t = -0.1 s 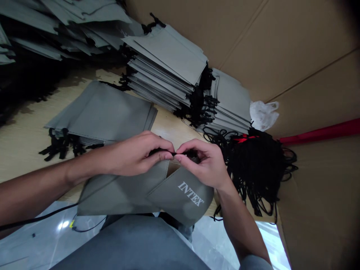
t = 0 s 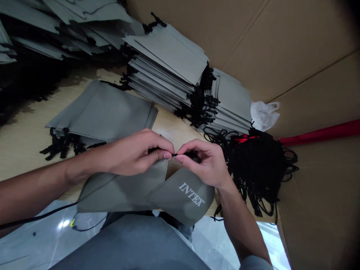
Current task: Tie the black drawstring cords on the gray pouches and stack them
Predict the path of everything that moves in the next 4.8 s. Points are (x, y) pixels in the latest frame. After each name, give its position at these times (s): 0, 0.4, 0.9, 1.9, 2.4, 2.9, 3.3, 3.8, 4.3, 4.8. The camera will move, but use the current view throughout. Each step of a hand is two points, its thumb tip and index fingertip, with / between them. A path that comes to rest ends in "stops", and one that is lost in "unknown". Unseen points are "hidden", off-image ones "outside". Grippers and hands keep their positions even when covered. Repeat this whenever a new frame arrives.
gray pouch with INTEX logo: (184, 192) (185, 209) (187, 190) (183, 207) (173, 195) (176, 186) (184, 192) (189, 194) stops
plain gray drawstring pouch: (125, 187) (123, 203) (126, 184) (126, 196) (121, 189) (125, 188) stops
left hand: (171, 157)/(167, 166) (172, 156)/(166, 166) (173, 150)/(166, 157) (173, 159)/(159, 169) (175, 148)/(177, 147) (175, 144)/(176, 143) (174, 148)/(177, 149) (172, 150)/(178, 156) stops
right hand: (176, 160)/(177, 155) (177, 160)/(180, 152) (181, 151)/(181, 151) (174, 166)/(179, 158) (189, 146)/(181, 139) (186, 148)/(189, 145) (184, 155)/(190, 152) (187, 161)/(183, 156) (185, 159)/(183, 157) (184, 159)/(184, 158)

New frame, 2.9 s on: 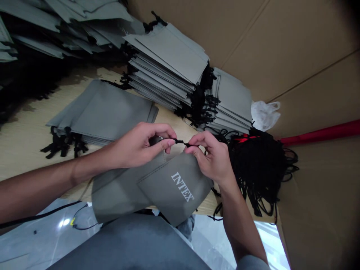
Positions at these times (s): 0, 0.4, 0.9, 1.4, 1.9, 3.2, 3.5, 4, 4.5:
gray pouch with INTEX logo: (176, 185) (184, 191) (189, 194) (189, 193) (189, 193) (182, 188) (181, 193) (183, 202) (179, 219)
plain gray drawstring pouch: (125, 186) (127, 187) (128, 186) (128, 186) (127, 186) (131, 190) (125, 194) (133, 194) (130, 202)
left hand: (176, 143)/(177, 142) (174, 147)/(177, 149) (172, 149)/(178, 155) (173, 149)/(178, 155) (172, 150)/(177, 156) (172, 155)/(175, 156) (167, 155)/(165, 161) (170, 157)/(167, 169) (172, 158)/(165, 171)
right hand: (186, 147)/(189, 144) (184, 155)/(191, 152) (187, 160)/(183, 155) (185, 158)/(183, 156) (184, 158)/(184, 158) (180, 154)/(179, 148) (175, 158)/(173, 156) (175, 161)/(179, 156) (177, 158)/(181, 154)

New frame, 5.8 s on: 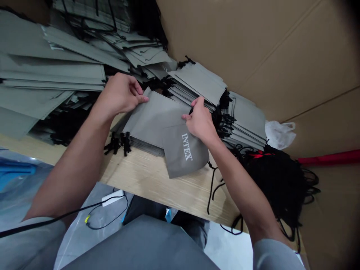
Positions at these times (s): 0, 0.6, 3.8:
gray pouch with INTEX logo: (184, 149) (174, 153) (216, 171)
plain gray drawstring pouch: (156, 121) (145, 124) hidden
small stack of gray pouches: (141, 131) (141, 131) (139, 121)
left hand: (156, 102)/(144, 99) (141, 101)/(138, 99) (143, 104)/(143, 113)
right hand: (185, 117)/(189, 106) (171, 121)/(175, 112) (147, 119)/(153, 111)

